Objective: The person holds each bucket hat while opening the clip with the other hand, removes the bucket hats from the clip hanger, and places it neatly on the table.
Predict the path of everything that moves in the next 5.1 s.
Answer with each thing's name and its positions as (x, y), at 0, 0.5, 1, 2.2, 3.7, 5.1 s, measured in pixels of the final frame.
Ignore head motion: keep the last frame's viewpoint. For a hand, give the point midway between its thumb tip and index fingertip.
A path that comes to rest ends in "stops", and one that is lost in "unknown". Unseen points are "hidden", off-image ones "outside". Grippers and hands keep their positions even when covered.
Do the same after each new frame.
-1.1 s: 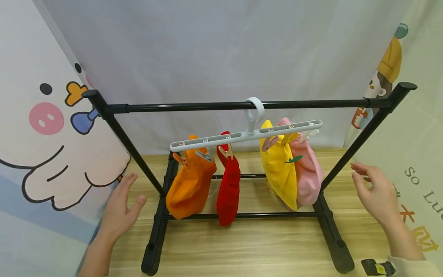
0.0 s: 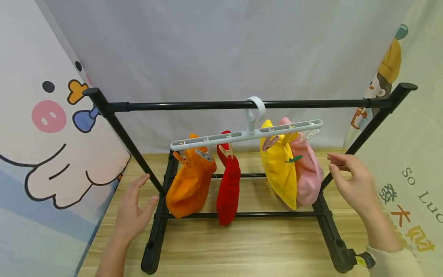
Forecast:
orange bucket hat: (190, 182) (190, 182) (190, 182) (190, 182) (192, 186) (189, 200)
left hand: (156, 182) (164, 185) (170, 186) (178, 187) (182, 191) (189, 197)
right hand: (320, 160) (304, 157) (282, 157) (238, 159) (200, 164) (184, 162)

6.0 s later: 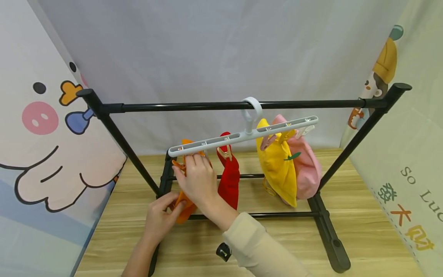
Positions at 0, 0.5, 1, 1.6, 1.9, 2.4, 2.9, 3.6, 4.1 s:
orange bucket hat: (185, 202) (185, 201) (187, 201) (189, 204) (187, 204) (181, 201) (171, 195) (165, 196) (157, 198)
left hand: (185, 198) (184, 196) (184, 195) (182, 195) (180, 192) (175, 182) (168, 170) (160, 171) (150, 176)

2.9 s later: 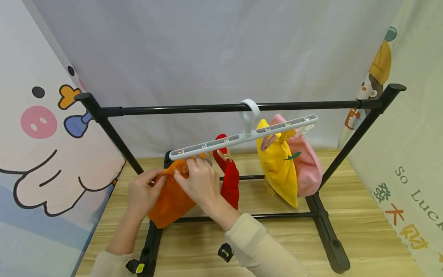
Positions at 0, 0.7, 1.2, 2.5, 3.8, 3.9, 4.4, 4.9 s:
orange bucket hat: (171, 197) (165, 198) (156, 200) (135, 205) (112, 219) (111, 221) stops
left hand: (167, 172) (159, 173) (149, 178) (122, 185) (95, 200) (94, 201) (94, 205) (97, 200)

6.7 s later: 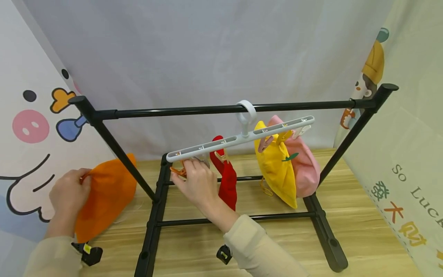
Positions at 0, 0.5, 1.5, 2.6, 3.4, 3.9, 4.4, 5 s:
orange bucket hat: (106, 195) (108, 196) (137, 202) (117, 214) (117, 212) (117, 208) (118, 211) (118, 214)
left hand: (96, 173) (99, 177) (134, 198) (147, 210) (149, 207) (142, 209) (123, 222) (128, 229)

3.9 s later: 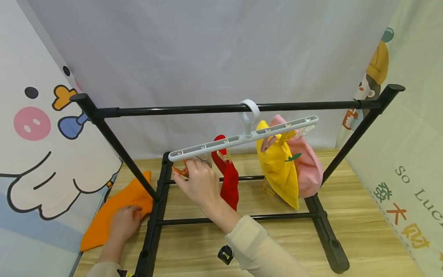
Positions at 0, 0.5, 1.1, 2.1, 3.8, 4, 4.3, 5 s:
orange bucket hat: (119, 206) (120, 209) (120, 212) (126, 197) (129, 187) stops
left hand: (144, 207) (124, 220) (130, 227) (134, 212) (141, 202) stops

